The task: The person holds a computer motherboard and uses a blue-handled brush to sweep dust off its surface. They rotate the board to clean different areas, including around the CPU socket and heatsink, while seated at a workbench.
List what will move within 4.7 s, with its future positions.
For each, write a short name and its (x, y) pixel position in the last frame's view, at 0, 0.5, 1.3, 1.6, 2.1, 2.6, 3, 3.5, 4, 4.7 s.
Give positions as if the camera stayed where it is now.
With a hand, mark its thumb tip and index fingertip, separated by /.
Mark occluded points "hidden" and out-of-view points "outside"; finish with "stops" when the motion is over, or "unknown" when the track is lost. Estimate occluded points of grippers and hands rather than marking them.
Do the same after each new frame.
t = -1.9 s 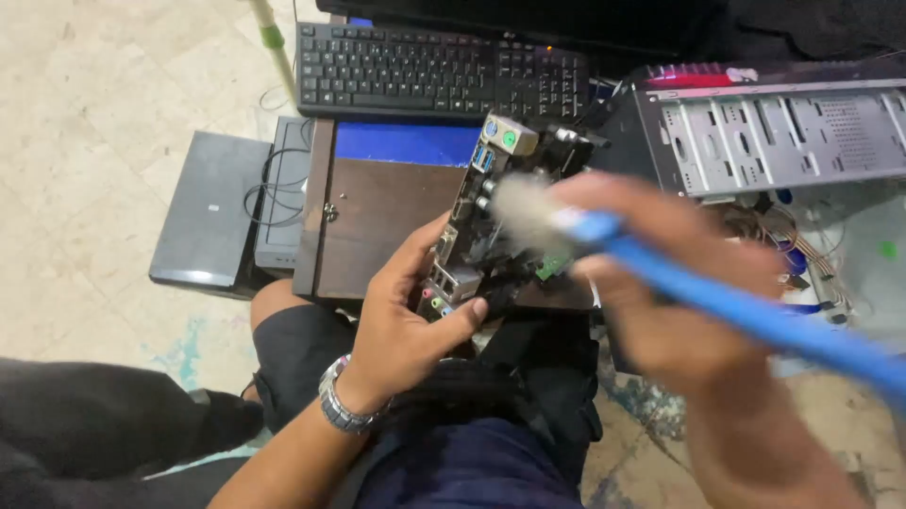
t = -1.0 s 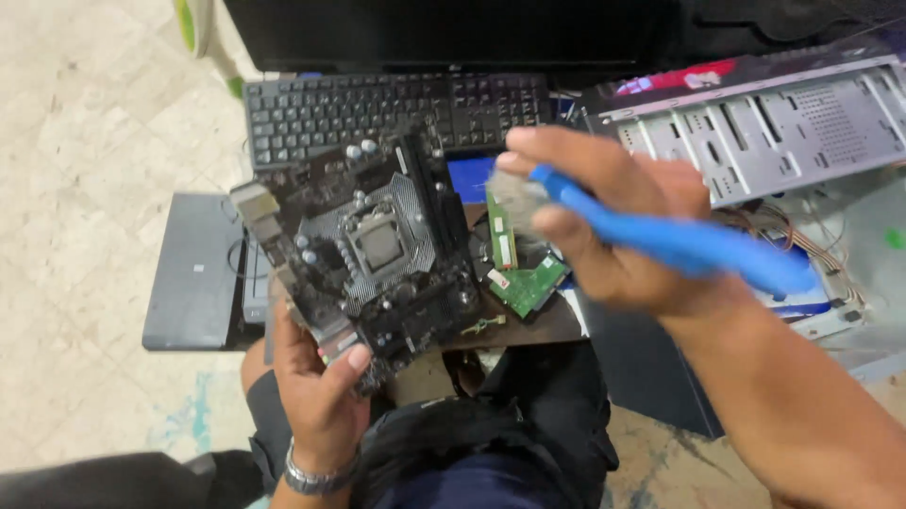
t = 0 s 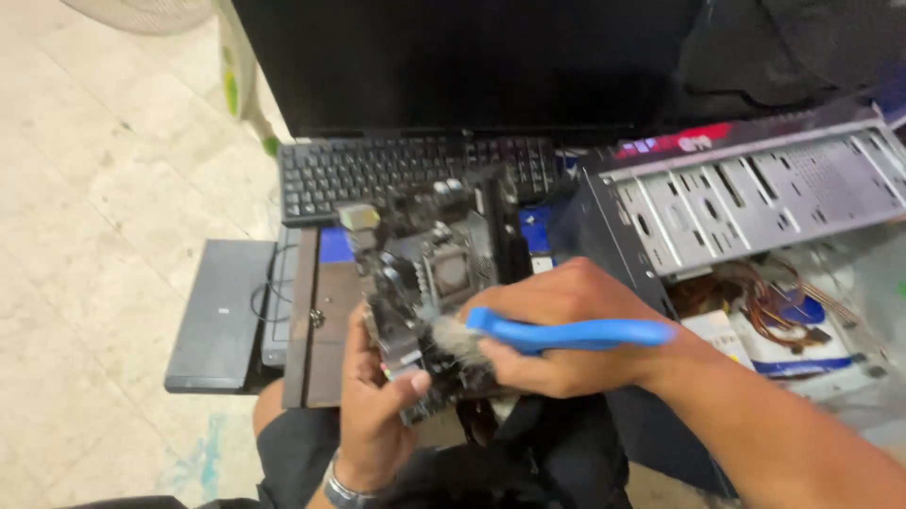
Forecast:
black computer motherboard: (439, 283) (439, 301) (432, 297) (435, 288) (433, 294) (427, 285) (399, 298) (342, 279) (348, 246) (328, 251)
blue-handled brush: (538, 335) (568, 313) (696, 278) (641, 320) (545, 283) (660, 232) (716, 194) (656, 261) (569, 269) (535, 300)
left hand: (426, 367)/(389, 296) (414, 377)/(378, 299) (402, 370)/(357, 306) (418, 365)/(377, 296) (408, 381)/(373, 304) (414, 378)/(371, 305) (353, 427)/(323, 371) (331, 413)/(252, 331) (339, 362)/(277, 276) (323, 355)/(260, 282)
right hand: (494, 337)/(475, 328) (518, 332)/(480, 266) (553, 284)/(585, 189) (610, 356)/(500, 276) (503, 280)/(488, 259) (572, 214)/(567, 182) (645, 188)/(648, 158) (559, 244)/(599, 153) (524, 289)/(507, 288) (499, 318)/(462, 291)

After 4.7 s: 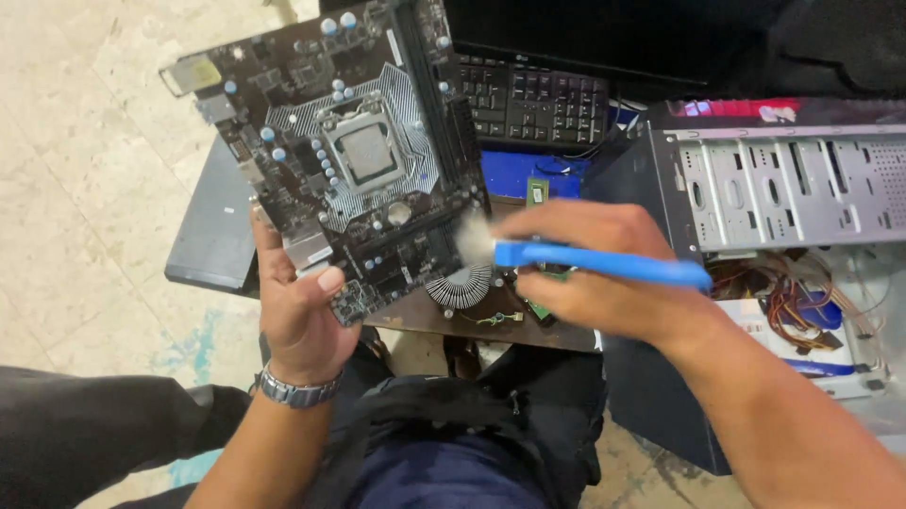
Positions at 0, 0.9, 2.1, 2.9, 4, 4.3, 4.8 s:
black computer motherboard: (354, 167) (411, 170) (483, 176) (464, 120) (441, 120) (456, 128) (471, 190)
blue-handled brush: (573, 257) (540, 323) (634, 317) (566, 411) (533, 432) (612, 405) (651, 336)
left hand: (337, 277)/(277, 188) (412, 275)/(356, 191) (496, 290)/(462, 168) (505, 307)/(457, 189) (487, 269)/(430, 177) (478, 284)/(439, 195) (457, 311)/(446, 232)
right hand: (530, 270)/(497, 235) (474, 309)/(440, 302) (523, 282)/(511, 262) (487, 350)/(479, 322) (482, 346)/(469, 329) (568, 340)/(544, 284) (561, 239)/(572, 211)

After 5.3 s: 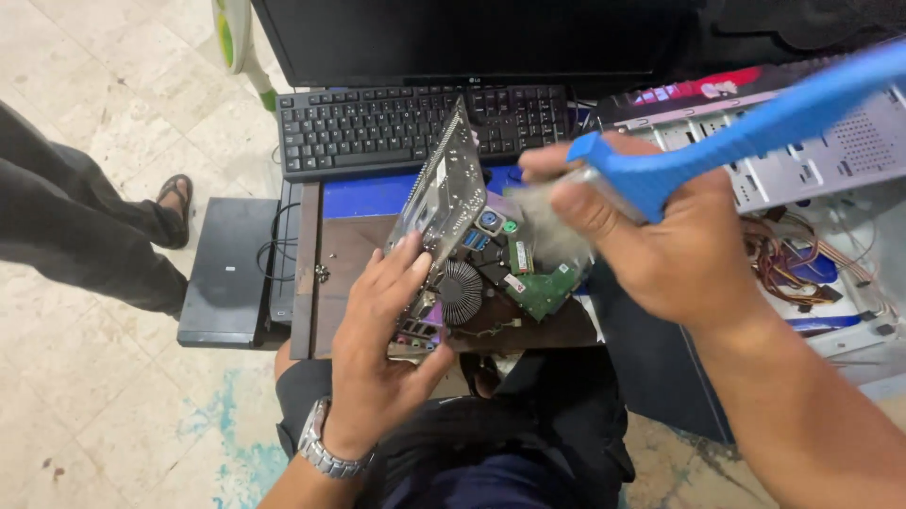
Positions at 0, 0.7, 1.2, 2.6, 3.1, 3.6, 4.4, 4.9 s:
black computer motherboard: (443, 212) (454, 228) (434, 235) (420, 277) (376, 272) (358, 260) (371, 139) (452, 148)
blue-handled brush: (672, 170) (580, 177) (674, 168) (709, 189) (692, 167) (668, 178) (643, 231) (629, 232)
left hand: (456, 329)/(428, 262) (452, 322)/(438, 256) (443, 316)/(415, 236) (378, 392)/(337, 291) (345, 391)/(294, 308) (330, 377)/(274, 289) (344, 257)/(287, 156) (382, 200)/(386, 120)
right hand: (554, 190)/(529, 167) (505, 219)/(511, 205) (557, 169)/(566, 185) (620, 184)/(651, 124) (600, 175)/(590, 150) (565, 172)/(555, 126) (555, 222)/(532, 188) (546, 214)/(549, 193)

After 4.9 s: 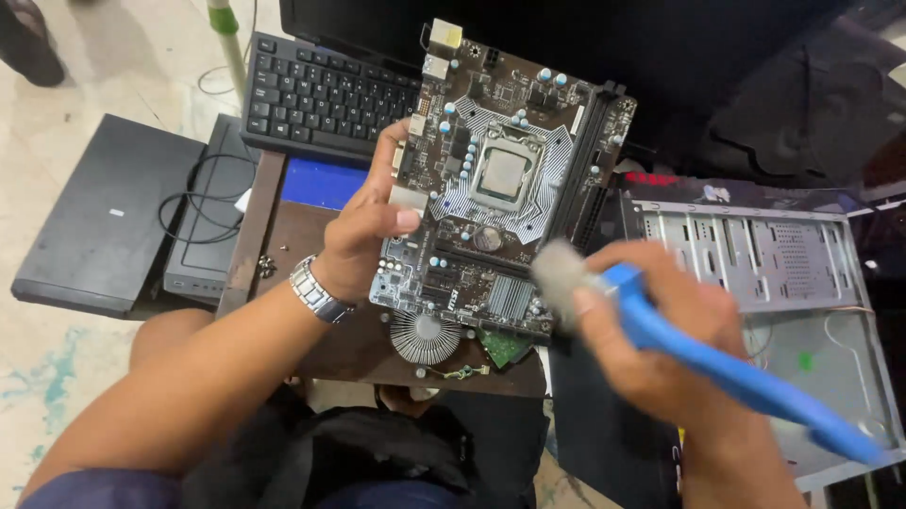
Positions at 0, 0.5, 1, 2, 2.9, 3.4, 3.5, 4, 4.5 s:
black computer motherboard: (498, 187) (451, 166) (446, 152) (470, 185) (487, 228) (485, 215) (487, 224) (483, 218) (486, 226)
blue-handled brush: (679, 344) (551, 314) (512, 310) (626, 244) (655, 243) (633, 256) (669, 245) (628, 251) (684, 231)
left hand: (404, 224)/(424, 126) (428, 242)/(410, 146) (424, 252)/(401, 153) (433, 270)/(421, 165) (434, 304)/(433, 199) (433, 288)/(442, 190) (435, 303)/(440, 197) (435, 290)/(438, 185) (428, 301)/(436, 194)
right hand: (589, 294)/(597, 273) (493, 316)/(495, 321) (460, 295)/(441, 273) (546, 250)/(548, 259) (580, 200)/(588, 186) (540, 243)/(545, 237) (596, 201)/(619, 184) (538, 247)/(546, 282) (609, 218)/(616, 205)

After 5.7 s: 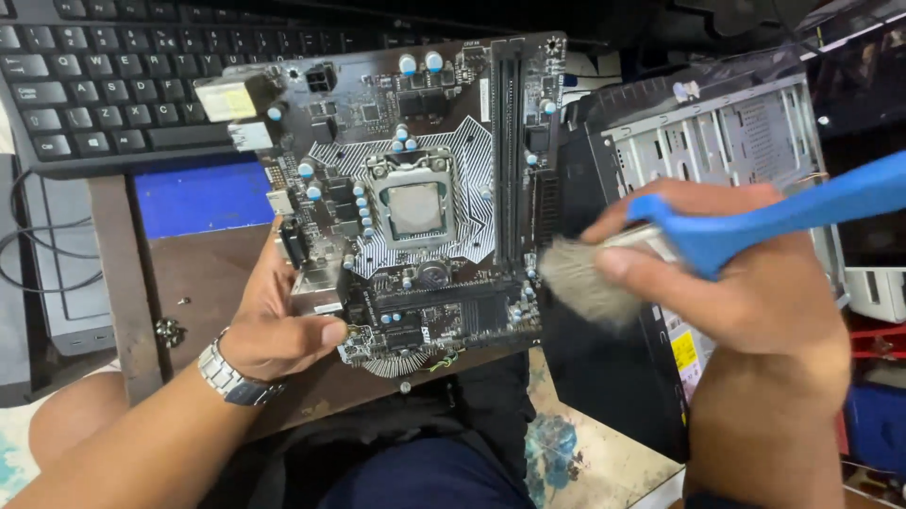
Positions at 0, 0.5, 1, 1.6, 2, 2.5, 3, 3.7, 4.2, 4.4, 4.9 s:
black computer motherboard: (411, 212) (425, 219) (441, 228) (437, 214) (428, 219) (440, 227) (447, 236) (385, 330) (356, 348) (363, 370) (363, 448)
blue-handled brush: (722, 238) (810, 181) (743, 237) (618, 249) (555, 308) (520, 341) (540, 339) (526, 436) (664, 375) (606, 401) outside
left hand: (345, 329)/(333, 207) (352, 337)/(353, 207) (390, 339)/(370, 186) (390, 330)/(337, 186) (394, 338)/(340, 182) (393, 346)/(355, 191) (396, 362)/(374, 200) (350, 422)/(272, 263) (343, 481)/(219, 351) (352, 507)/(217, 379) outside/(214, 414)
right hand: (601, 260)/(590, 246) (707, 151)/(729, 135) (671, 216)/(667, 182) (519, 233)/(535, 195) (462, 267)/(467, 237) (447, 316)/(416, 315) (449, 347)/(417, 327) (506, 423)/(472, 441) (565, 397)/(568, 374) (560, 429)/(560, 413) outside/(663, 494)

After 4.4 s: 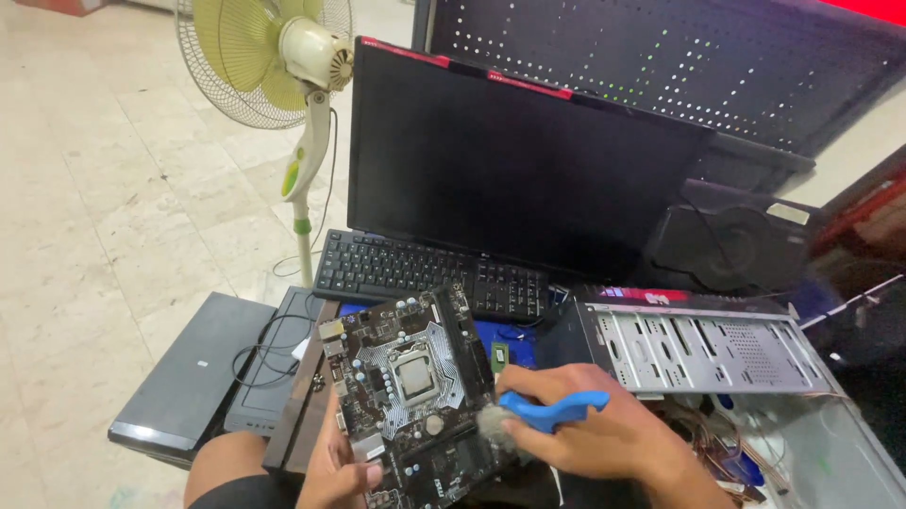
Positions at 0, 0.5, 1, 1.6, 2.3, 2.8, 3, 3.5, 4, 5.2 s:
black computer motherboard: (413, 396) (401, 413) (368, 409) (346, 387) (385, 375) (388, 394) (401, 404) (428, 432) (413, 426) (417, 416)
blue-handled brush: (541, 414) (602, 466) (498, 479) (479, 467) (512, 440) (513, 445) (504, 490) (524, 463) (495, 462) (523, 423)
left hand: (381, 456)/(340, 387) (366, 478)/(339, 384) (342, 473)/(293, 399) (316, 455)/(272, 389) (371, 444)/(319, 360) (367, 459)/(305, 382) (381, 472)/(323, 391) (388, 487)/(370, 398) (384, 491)/(353, 400) (377, 478)/(367, 381)
right hand: (510, 425)/(513, 418) (535, 441)/(544, 426) (456, 459)/(461, 449) (459, 460)/(442, 433) (473, 426)/(474, 404) (484, 428)/(492, 404) (457, 489)/(448, 465) (479, 456)/(477, 420) (449, 462)/(441, 435) (494, 401)/(504, 386)

